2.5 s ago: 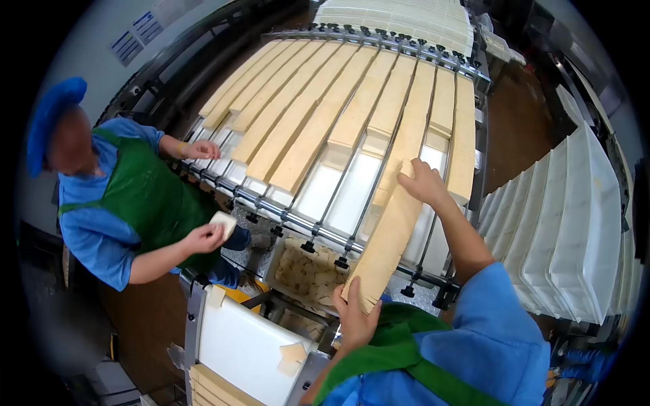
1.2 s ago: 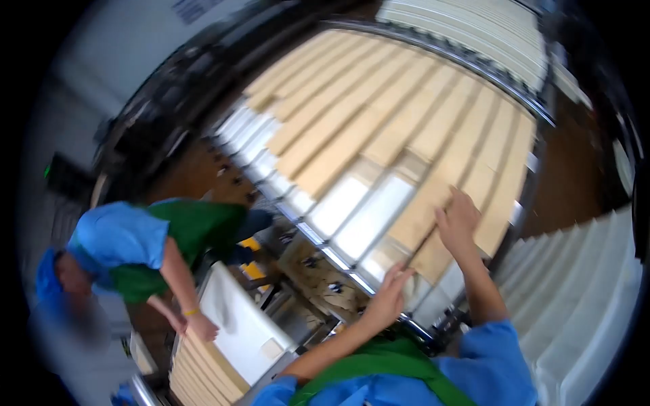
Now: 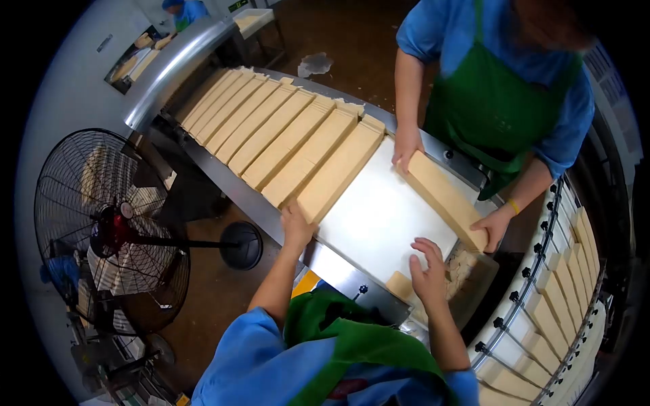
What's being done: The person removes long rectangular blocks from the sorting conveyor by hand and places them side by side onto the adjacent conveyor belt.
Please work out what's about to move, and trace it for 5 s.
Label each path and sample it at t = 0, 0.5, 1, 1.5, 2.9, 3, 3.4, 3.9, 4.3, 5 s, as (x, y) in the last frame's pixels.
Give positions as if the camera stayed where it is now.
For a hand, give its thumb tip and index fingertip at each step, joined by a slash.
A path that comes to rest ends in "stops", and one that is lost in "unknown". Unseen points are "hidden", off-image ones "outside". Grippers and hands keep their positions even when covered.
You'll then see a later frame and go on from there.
long beige dough block: (340, 173) (342, 160) (380, 188) (493, 306) (515, 359) (516, 357) (524, 361) stops
long beige dough block: (312, 157) (312, 157) (312, 157) (312, 157) (312, 157) (312, 157) (312, 157) (344, 175) (355, 181) (393, 210)
left hand: (315, 225)/(292, 198) (324, 223)/(300, 193) (332, 234)/(320, 200) (428, 286)/(439, 256) (500, 343)/(514, 328) (495, 339)/(509, 319) (416, 265)/(409, 237) (329, 235)/(306, 211) (337, 233)/(312, 206) (366, 251)/(344, 223)
right hand: (412, 257)/(415, 247) (358, 135)/(375, 122) (398, 159)/(424, 157) (509, 298)/(519, 311) (528, 358)/(529, 368) (529, 355)/(533, 364) (509, 298)/(510, 299) (408, 209)/(425, 195) (381, 140)/(399, 128) (421, 178)/(440, 174)

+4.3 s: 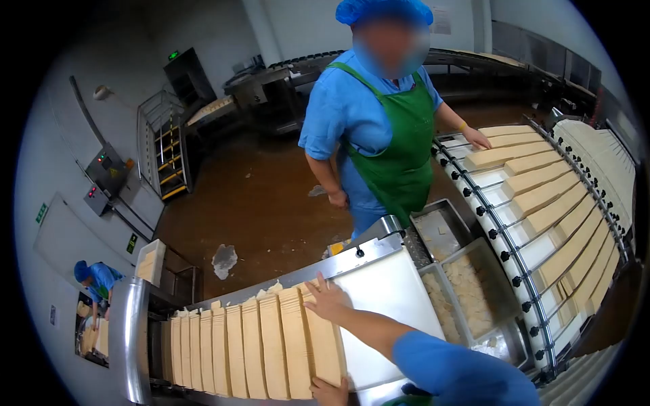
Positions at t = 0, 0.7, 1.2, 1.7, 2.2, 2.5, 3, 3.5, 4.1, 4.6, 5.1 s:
long beige dough block: (325, 337) (365, 329) (432, 306) (512, 262) (526, 254) (535, 250) (551, 240) (559, 235) stops
left hand: (348, 379)/(315, 380) (376, 371)/(345, 370) (418, 349)/(395, 337) (511, 283)/(507, 255) (523, 272)/(519, 252) (528, 266)/(527, 247) (496, 297)/(491, 276) (473, 350)/(474, 339) (469, 353)/(468, 347) (469, 355)/(466, 349) (462, 358)/(462, 347)
right hand: (308, 302)/(311, 281) (358, 294)/(367, 275) (454, 272)/(471, 257) (545, 238)/(549, 242) (556, 232)/(556, 236) (555, 234)/(559, 230) (528, 266)/(525, 257) (531, 262)/(532, 253) (531, 261)/(532, 254) (527, 262)/(530, 246) (528, 260)/(534, 245)

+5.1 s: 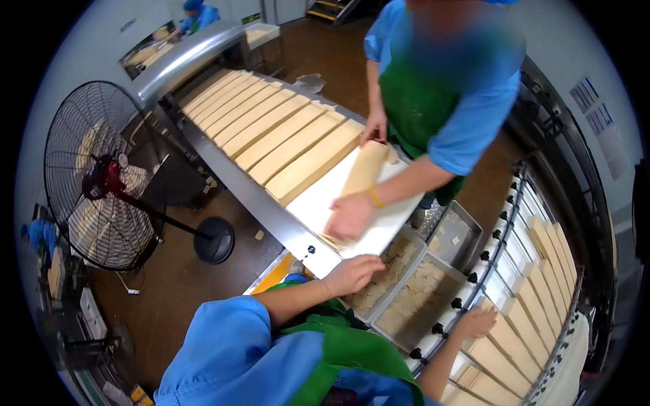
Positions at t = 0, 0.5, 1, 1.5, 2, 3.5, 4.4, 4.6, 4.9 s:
long beige dough block: (316, 161) (314, 159) (319, 151) (334, 163) (386, 213) outside outside stops
small pale dough scrap: hidden hidden hidden hidden hidden hidden (421, 296) (394, 278) (354, 242)
left hand: (370, 275)/(381, 266) (283, 207)/(268, 184) (297, 201)/(281, 177) (305, 210)/(290, 186) (342, 226)/(332, 203) (404, 401)/(424, 402) (334, 248)/(337, 244) (293, 211)/(291, 203) (273, 192)/(266, 183)
right hand: (479, 307)/(493, 308) (411, 248)/(426, 237) (346, 159)/(364, 150) (352, 138)/(374, 135) (419, 206)/(443, 222) outside (415, 288)/(424, 285) (385, 268)/(390, 270) (348, 236)/(347, 230)

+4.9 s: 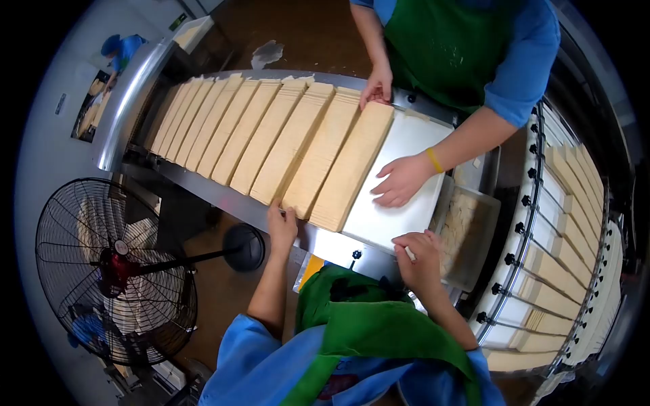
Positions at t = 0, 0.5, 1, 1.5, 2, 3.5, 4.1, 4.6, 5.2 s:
long beige dough block: (322, 154) (324, 149) (327, 158) (388, 176) (495, 263) (515, 351) (524, 347) stops
left hand: (289, 207)/(277, 199) (301, 202)/(292, 192) (324, 214)/(294, 189) (353, 230)/(341, 191) (438, 257)/(453, 226) (486, 335)/(508, 328) (420, 337)/(415, 336) unknown
right hand: (400, 248)/(398, 241) (311, 168)/(313, 151) (328, 103)/(346, 87) (408, 137)/(438, 129) (527, 268)/(532, 279) (479, 343)/(494, 340) (481, 333)/(490, 330) (492, 336)/(498, 332) (492, 326)/(502, 322)

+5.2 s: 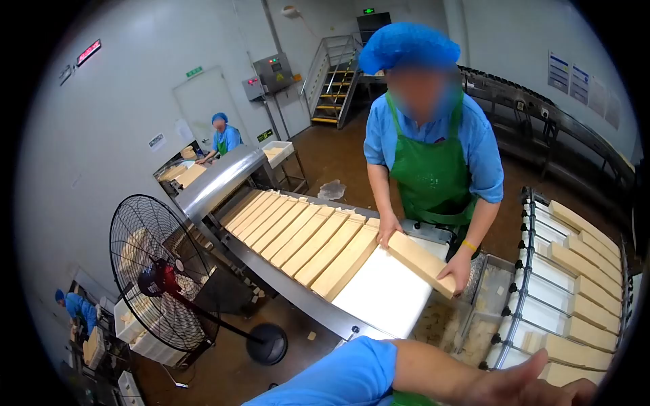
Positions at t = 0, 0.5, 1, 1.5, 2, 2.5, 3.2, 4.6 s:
long beige dough block: (346, 262) (346, 262) (346, 262) (355, 254) (357, 248) (358, 247) (449, 297) (563, 315)
right hand: (470, 399)/(483, 395) (471, 401)/(481, 397) outside/(489, 404) outside (424, 314)/(443, 309) (371, 227)/(386, 220) (474, 292)/(497, 304) (523, 298)/(523, 292)

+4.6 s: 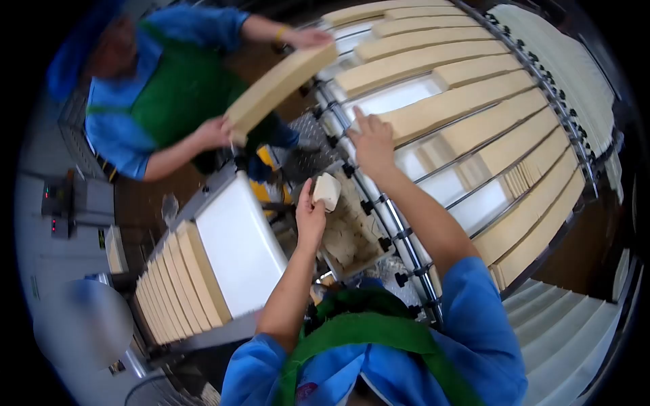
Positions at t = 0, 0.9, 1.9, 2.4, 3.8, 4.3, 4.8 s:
long beige dough block: (203, 274) (189, 280) (207, 269) (355, 265) (491, 212) (472, 240) (472, 240)
long beige dough block: (190, 281) (190, 281) (190, 281) (190, 281) (190, 281) (190, 281) (206, 273)
left hand: (321, 201)/(311, 181) (236, 311)/(213, 313) (246, 300)/(226, 294) (323, 282)/(302, 253) (421, 251)/(441, 227) (302, 275)/(297, 259) (233, 317)/(211, 319)
right hand: (356, 140)/(350, 135) (255, 207)/(264, 193) (232, 222)/(234, 194) (429, 205)/(459, 204) (513, 170)/(530, 172) (411, 199)/(413, 188) (261, 246)/(259, 241)

